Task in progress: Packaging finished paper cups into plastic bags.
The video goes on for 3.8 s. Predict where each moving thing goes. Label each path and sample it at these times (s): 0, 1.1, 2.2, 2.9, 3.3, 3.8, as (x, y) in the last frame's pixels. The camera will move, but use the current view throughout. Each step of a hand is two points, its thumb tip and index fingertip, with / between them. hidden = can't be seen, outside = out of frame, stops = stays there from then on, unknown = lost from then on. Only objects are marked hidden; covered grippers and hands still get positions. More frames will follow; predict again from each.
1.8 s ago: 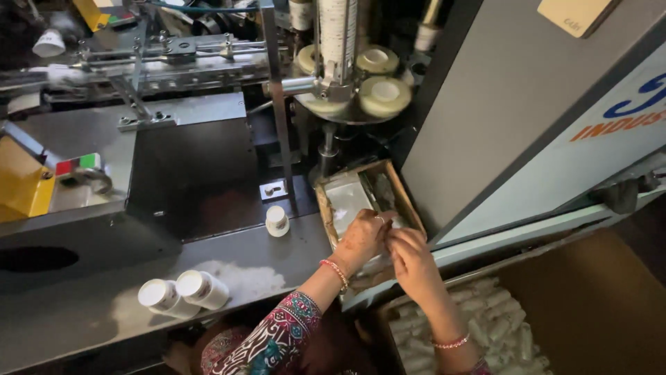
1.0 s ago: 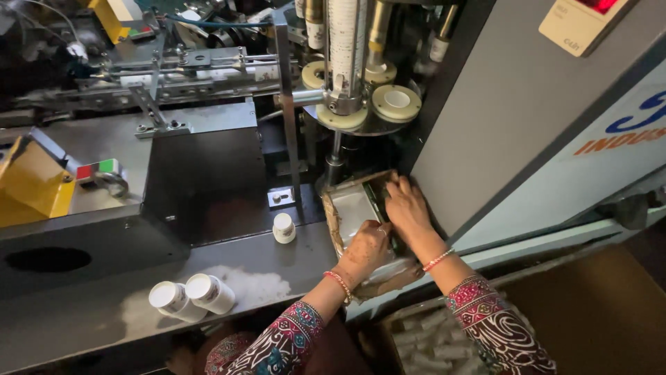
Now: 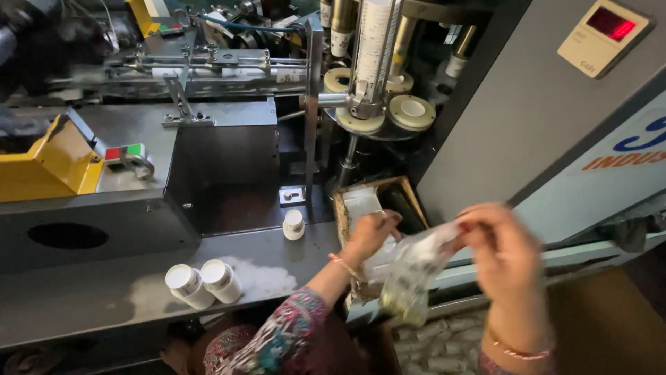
small clear pouch with green contents: (418, 271) (309, 331) (265, 360) (221, 338) (226, 335) (231, 336)
left hand: (393, 222)/(398, 219) (304, 320)/(310, 312) (202, 337)/(206, 336) (141, 359)/(154, 348) (168, 345)/(168, 343) (165, 346)/(170, 344)
right hand: (465, 222)/(462, 221) (412, 214)/(407, 211) (315, 363)/(306, 354) (277, 331)/(267, 312) (264, 337)/(255, 326) (270, 330)/(260, 322)

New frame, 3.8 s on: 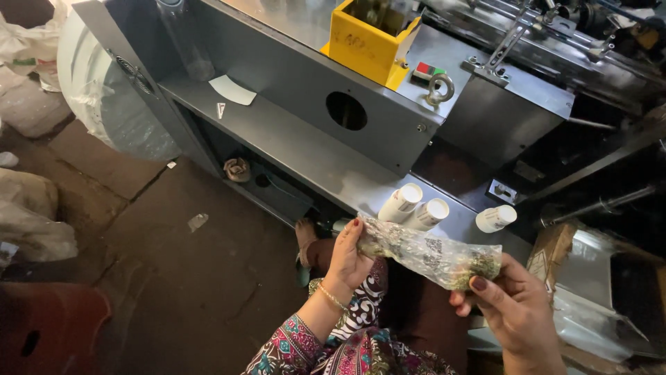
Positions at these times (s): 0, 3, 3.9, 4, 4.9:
small clear pouch with green contents: (431, 255) (507, 299) (484, 307) (493, 301) hidden
black smartphone: (637, 289) (637, 289) (637, 289) (634, 279) outside
right hand: (478, 279)/(469, 266) (532, 288)/(533, 287) (574, 321)/(573, 314) (624, 299)/(622, 287) outside

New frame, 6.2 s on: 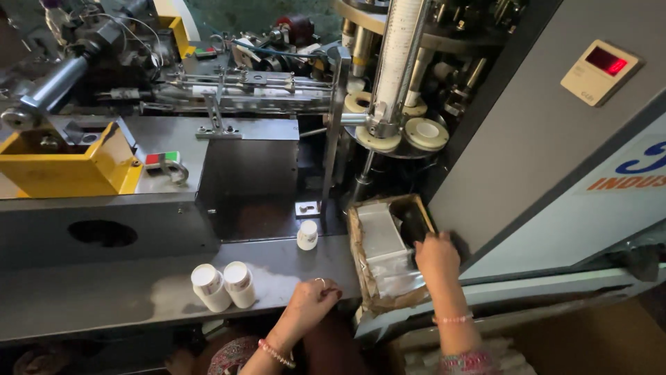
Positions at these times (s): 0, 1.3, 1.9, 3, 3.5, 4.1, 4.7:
stack of white paper cups: (396, 57) (396, 57) (396, 57) hidden (300, 312) (284, 289) (272, 285)
left hand: (338, 293)/(339, 289) (315, 321)/(318, 315) (292, 339)/(292, 331) (226, 340)/(240, 339) (265, 356)/(264, 343) (272, 325)/(269, 311) (260, 323)/(260, 303)
right hand: (417, 242)/(429, 242) (422, 239)/(426, 239) (398, 177)/(410, 179) unknown

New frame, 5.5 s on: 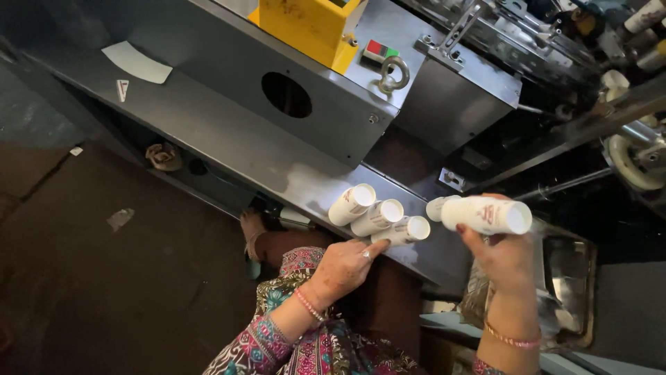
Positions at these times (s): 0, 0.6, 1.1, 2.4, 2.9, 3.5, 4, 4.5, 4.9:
short stack of white paper cups: (485, 215) (466, 204) stops
clear plastic sleeve bag: hidden hidden hidden (513, 297) (528, 304) (483, 316) (434, 322) (424, 306) (449, 222)
left hand: (371, 255)/(386, 242) (357, 262)/(368, 250) (360, 266)/(371, 254) (410, 292)/(411, 287) (500, 288)/(507, 288) (479, 274)/(481, 295) (418, 291)/(432, 281) (417, 318)/(407, 314) (386, 235)/(389, 236)
right hand: (457, 229)/(474, 202) (453, 236)/(457, 224) (401, 236)/(409, 228) (505, 267)/(507, 266) (557, 325)/(562, 321) (502, 327)/(498, 321) (441, 303)/(441, 297) (402, 270)/(404, 272) (440, 221)/(441, 213)

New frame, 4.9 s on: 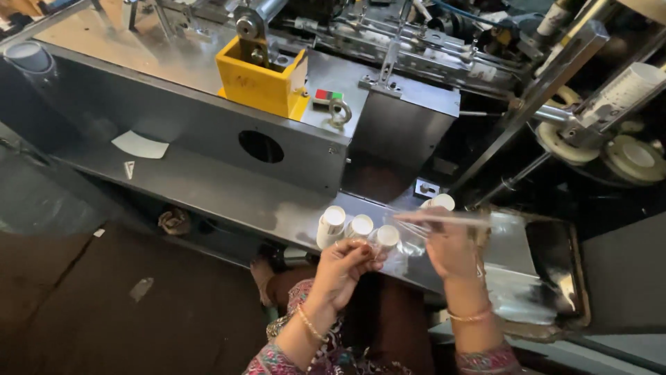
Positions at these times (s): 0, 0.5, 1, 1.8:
stack of white paper cups: (384, 243) (391, 309) (407, 352) hidden
clear plastic sleeve bag: (421, 231) (391, 306) (410, 350) hidden
left hand: (368, 254)/(371, 255) (378, 267)/(379, 262) (413, 345)/(412, 318) (379, 333)/(383, 329)
right hand: (414, 233)/(413, 225) (395, 267)/(391, 264) (435, 309)/(440, 303) outside

